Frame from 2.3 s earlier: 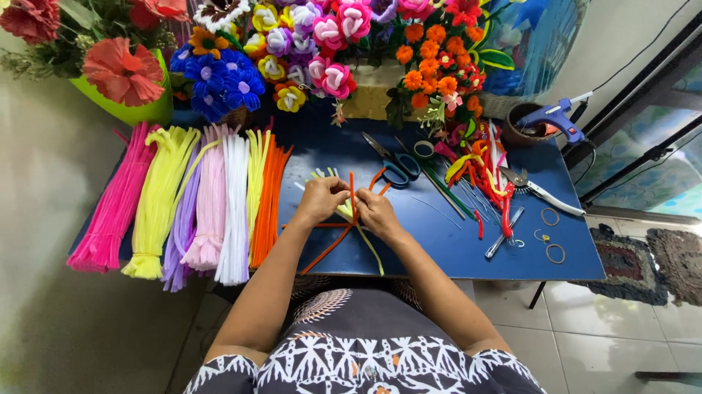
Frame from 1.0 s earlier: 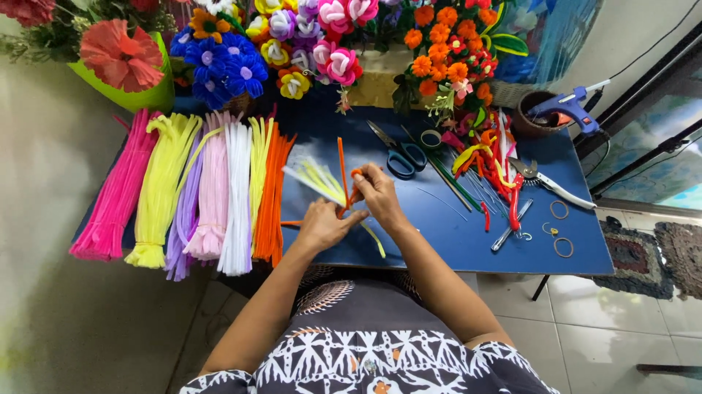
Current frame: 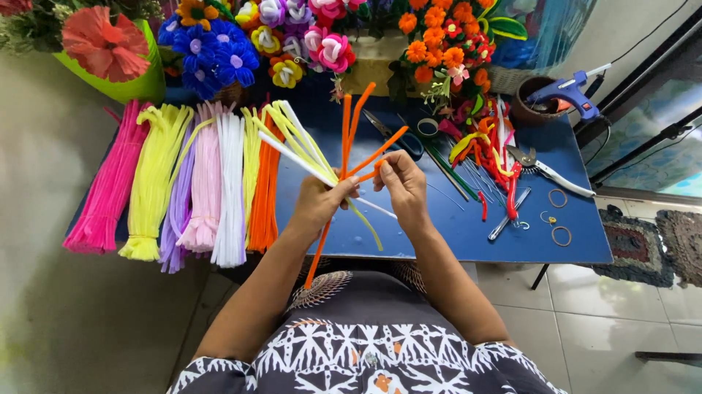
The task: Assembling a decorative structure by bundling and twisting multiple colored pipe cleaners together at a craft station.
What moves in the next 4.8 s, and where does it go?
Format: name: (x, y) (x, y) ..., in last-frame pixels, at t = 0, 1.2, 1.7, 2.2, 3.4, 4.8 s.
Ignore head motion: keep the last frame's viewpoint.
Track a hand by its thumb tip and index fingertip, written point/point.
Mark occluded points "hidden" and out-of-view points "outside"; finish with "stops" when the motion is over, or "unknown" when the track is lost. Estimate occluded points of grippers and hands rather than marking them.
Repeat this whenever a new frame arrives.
bundle of orange, yellow and white pipe cleaners: (341, 182) (342, 194) (338, 195) (336, 197) (342, 197) (352, 206)
left hand: (361, 178)/(354, 185) (357, 195)/(354, 204) (358, 190)/(356, 200) (355, 197)/(351, 204) (365, 196)/(359, 206) (369, 208)/(363, 214)
right hand: (383, 164)/(376, 165) (390, 198)/(399, 203) (386, 184)/(379, 179) (381, 194)/(386, 202) (370, 190)/(374, 198) (376, 209)/(370, 205)

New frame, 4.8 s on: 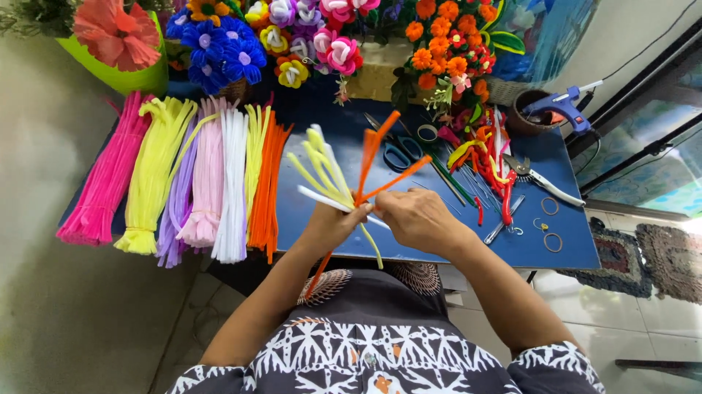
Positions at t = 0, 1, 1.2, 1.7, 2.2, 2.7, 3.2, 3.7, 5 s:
bundle of orange, yellow and white pipe cleaners: (356, 205) (353, 207) (355, 210) (357, 204) (357, 203) (356, 204) (356, 205) (362, 216) (368, 216)
left hand: (373, 208)/(367, 213) (367, 209)/(363, 212) (366, 214)/(362, 216) (372, 211)/(368, 211) (373, 208)/(369, 214) (372, 210)/(374, 208) (372, 214)/(371, 214) (372, 221)/(371, 219) (388, 226)/(385, 226)
right hand: (380, 209)/(375, 205) (377, 204)/(378, 210) (380, 208)/(379, 212) (374, 199)/(374, 202) (375, 208)/(386, 213) (373, 205)/(374, 208) (375, 215)/(380, 214) stops

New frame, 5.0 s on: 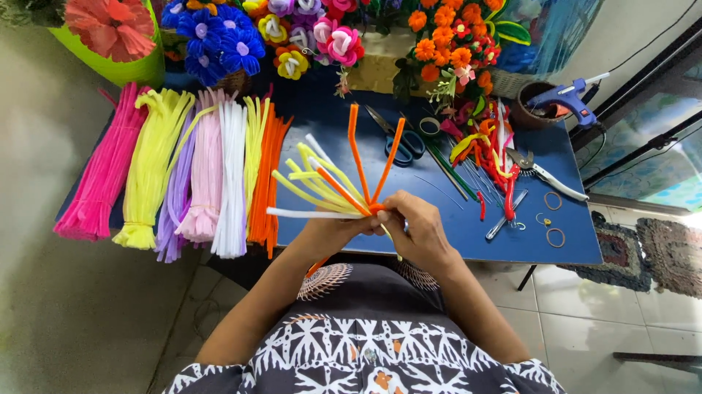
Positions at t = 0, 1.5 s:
left hand: (388, 221)/(385, 221) (362, 210)/(373, 216)
right hand: (378, 212)/(382, 212) (417, 166)/(404, 151)

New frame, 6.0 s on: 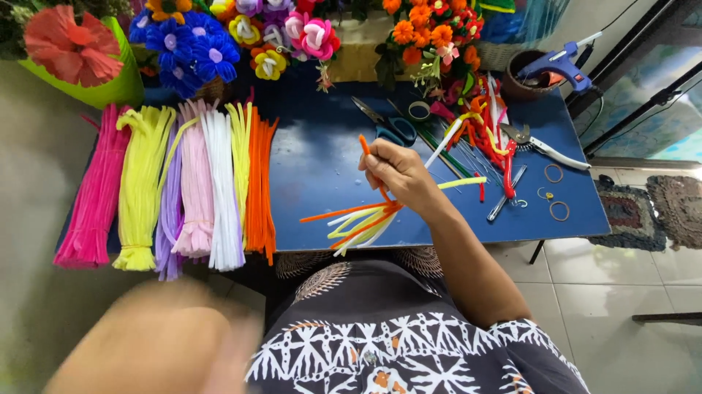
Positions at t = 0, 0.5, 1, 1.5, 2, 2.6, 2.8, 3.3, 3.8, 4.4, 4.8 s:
bundle of orange, yellow and white pipe cleaners: (391, 208) (393, 214) (381, 212) (385, 220) (385, 218) (386, 213) (375, 209) (387, 214) (388, 211) (378, 211) (385, 207)
right hand: (367, 157)/(363, 170) (367, 166)/(365, 184) (354, 162)/(350, 177) (353, 170)/(354, 188) (357, 169)/(356, 186) (356, 166)/(358, 179) (350, 165)/(350, 179) (353, 169)/(361, 184) (355, 172)/(361, 184) (346, 170)/(352, 186) (353, 170)/(358, 179)

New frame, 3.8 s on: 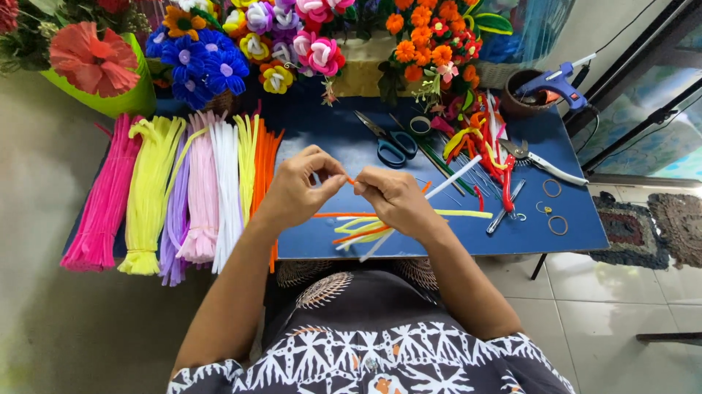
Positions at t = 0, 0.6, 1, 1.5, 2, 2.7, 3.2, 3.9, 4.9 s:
bundle of orange, yellow and white pipe cleaners: (389, 222) (380, 222) (386, 218) (372, 217) (373, 219) (370, 218) (340, 182) (311, 186) (301, 176)
left hand: (345, 180)/(344, 178) (345, 171)/(343, 173) (341, 175)/(339, 175) (337, 163)/(338, 165) (342, 169)/(339, 170) (344, 166)/(343, 164) (366, 216)/(383, 208) (335, 172)/(350, 159) (327, 171)/(347, 165)
right hand: (358, 184)/(363, 196) (349, 182)/(355, 197) (356, 182)/(361, 191) (348, 181)/(351, 194) (349, 182)/(354, 195) (352, 182)/(352, 194) (378, 138)/(369, 143) (368, 172)/(357, 172) (376, 177)/(371, 176)

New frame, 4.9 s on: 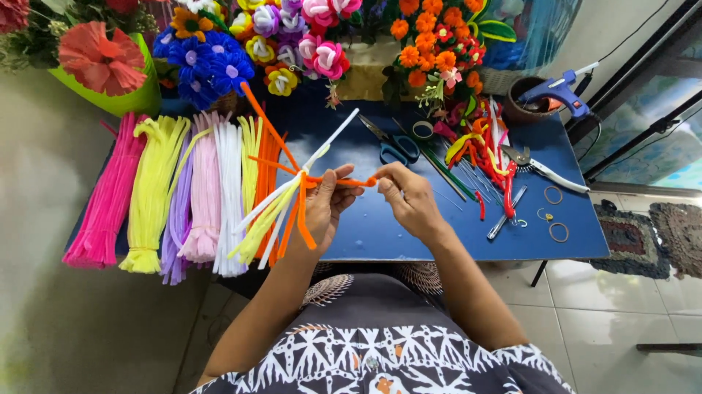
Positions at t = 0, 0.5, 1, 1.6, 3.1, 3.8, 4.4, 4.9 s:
bundle of orange, yellow and white pipe cleaners: (304, 177) (306, 181) (305, 177) (320, 178) stops
left hand: (330, 173)/(350, 168) (333, 177)/(351, 171) (332, 176)/(352, 173) (346, 181)/(363, 181) (351, 184)/(366, 181) stops
right hand: (378, 180)/(374, 179) (369, 187)/(369, 189) (376, 190)/(379, 191) (375, 195)/(375, 201) (376, 201)/(380, 209) (372, 206)/(373, 212) (373, 196)/(371, 201) (373, 203)/(375, 199)

